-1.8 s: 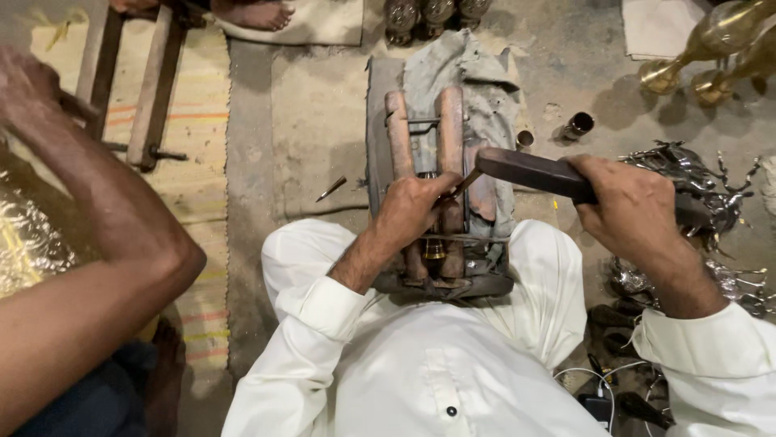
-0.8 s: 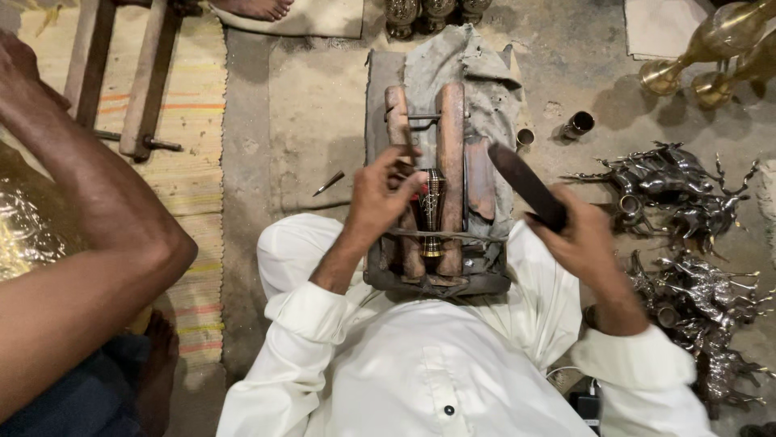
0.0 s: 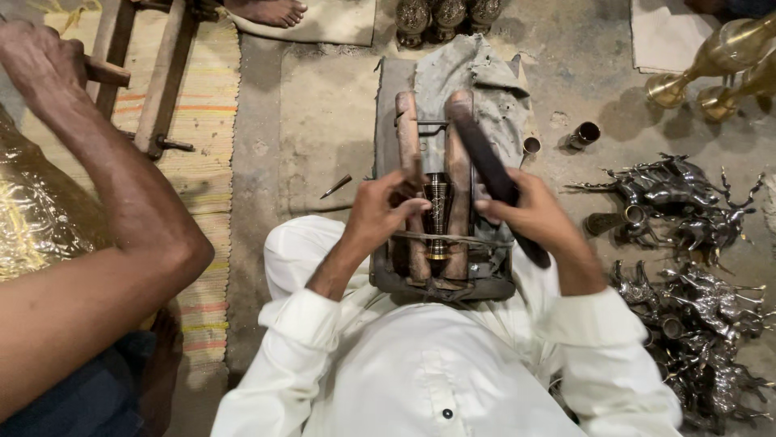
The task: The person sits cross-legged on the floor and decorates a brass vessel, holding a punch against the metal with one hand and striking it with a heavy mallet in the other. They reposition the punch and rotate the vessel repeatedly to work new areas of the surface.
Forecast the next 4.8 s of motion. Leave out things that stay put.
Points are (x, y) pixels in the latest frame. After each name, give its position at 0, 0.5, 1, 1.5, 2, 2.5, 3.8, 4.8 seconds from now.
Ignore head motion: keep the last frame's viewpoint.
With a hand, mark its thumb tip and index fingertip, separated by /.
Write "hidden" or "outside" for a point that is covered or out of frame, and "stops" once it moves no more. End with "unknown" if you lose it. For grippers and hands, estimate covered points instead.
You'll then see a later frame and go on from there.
dark wooden bar mallet: (500, 185) (570, 225) (566, 226) (575, 192) (554, 175) (575, 180) (583, 211) (497, 180)
metal engraving punch: (417, 177) (474, 193) (476, 193) (464, 187) (430, 191) (450, 190) (457, 189) (414, 175)
left hand: (427, 205)/(418, 186) (456, 196)/(472, 183) (456, 197)/(469, 187) (450, 200)/(459, 180) (443, 202)/(429, 188) (452, 199)/(448, 181) (458, 194)/(465, 174) (429, 195)/(423, 172)
right hand: (474, 205)/(485, 188) (544, 238)/(561, 224) (563, 246)/(571, 208) (574, 207)/(580, 169) (554, 186)/(556, 154) (573, 190)/(560, 158) (579, 228)/(575, 193) (470, 201)/(481, 189)

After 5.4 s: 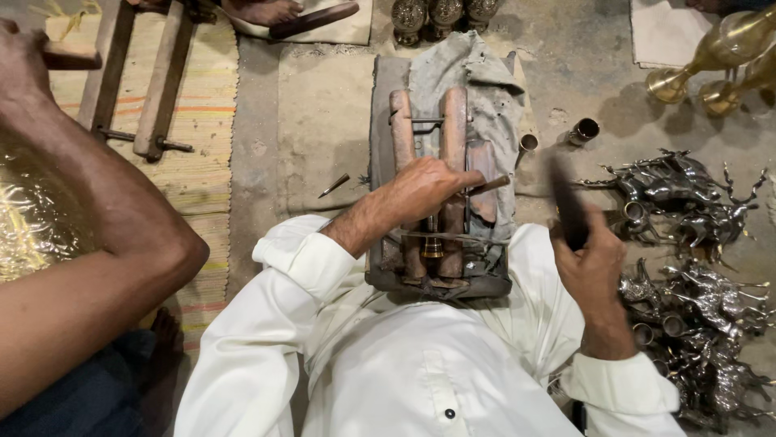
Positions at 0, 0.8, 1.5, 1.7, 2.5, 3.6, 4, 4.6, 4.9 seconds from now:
dark wooden bar mallet: (572, 221) (569, 181) (546, 140) (561, 159) (585, 155) (556, 180) (563, 203) (577, 197) (574, 167)
metal engraving punch: (479, 189) (454, 182) (425, 184) (433, 197) (447, 183) (414, 165) (471, 178) (471, 178) (460, 176)
left hand: (452, 189)/(478, 178) (445, 191)/(452, 172) (441, 192)/(425, 183) (446, 199)/(433, 184) (450, 192)/(446, 173) (433, 180)/(423, 164) (457, 190)/(467, 171) (447, 187)/(468, 169) (446, 188)/(455, 169)
right hand: (553, 228)/(574, 209) (564, 197)/(560, 158) (542, 140)/(542, 121) (541, 156)/(530, 138) (583, 173)/(565, 142) (549, 202)/(548, 173) (541, 211)/(560, 187) (572, 209)/(580, 176) (570, 193)/(573, 156)

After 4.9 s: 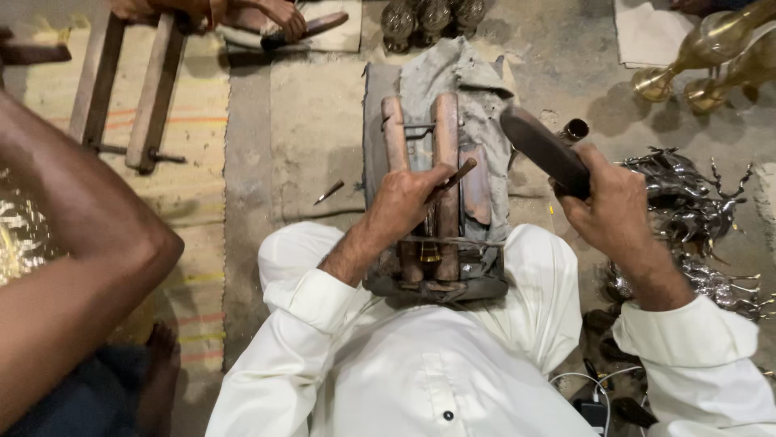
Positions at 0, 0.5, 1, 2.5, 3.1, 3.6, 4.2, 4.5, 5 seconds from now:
dark wooden bar mallet: (565, 168) (559, 147) (555, 149) (548, 148) (564, 181) (555, 140) (506, 109) (517, 119) (529, 120)
metal engraving punch: (453, 180) (431, 183) (423, 185) (431, 175) (450, 182) (420, 180) (406, 179) (402, 186) (405, 196)
left hand: (440, 192)/(448, 172) (438, 192)/(425, 174) (431, 192)/(416, 182) (438, 186)/(434, 165) (439, 194)/(449, 174) (432, 187)/(423, 175) (426, 189)/(413, 181) (424, 192)/(409, 185) (427, 194)/(413, 189)
right hand: (563, 192)/(564, 157) (546, 147)/(533, 133) (536, 149)/(522, 134) (547, 170)/(544, 135) (568, 192)/(560, 161) (539, 140)/(521, 126) (489, 116)/(470, 94) (485, 123)/(459, 100) (486, 132)/(462, 114)

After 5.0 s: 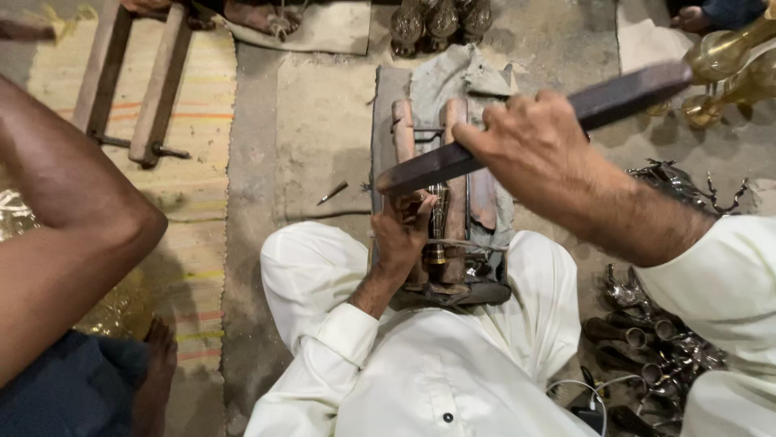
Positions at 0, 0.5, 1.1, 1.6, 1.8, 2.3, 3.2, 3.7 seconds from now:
dark wooden bar mallet: (536, 127) (522, 147) (540, 209) (519, 230) (529, 228) (567, 230) (558, 200) (442, 191)
metal engraving punch: (409, 199) (404, 193) (442, 180) (440, 193) (451, 193) (441, 183) (408, 200) (389, 218)
left hand: (430, 198)/(416, 192) (425, 195)/(415, 187) (446, 200)/(437, 175) (443, 206)/(439, 183) (444, 205)/(450, 181) (444, 195)/(448, 176) (426, 203)/(415, 194) (405, 235)/(397, 221)
right hand: (493, 138)/(470, 120) (526, 151)/(512, 131) (531, 227)/(538, 198) (507, 250)/(517, 223) (518, 247)/(527, 221) (556, 244)/(550, 209) (556, 207)/(549, 179) (418, 206)/(435, 171)

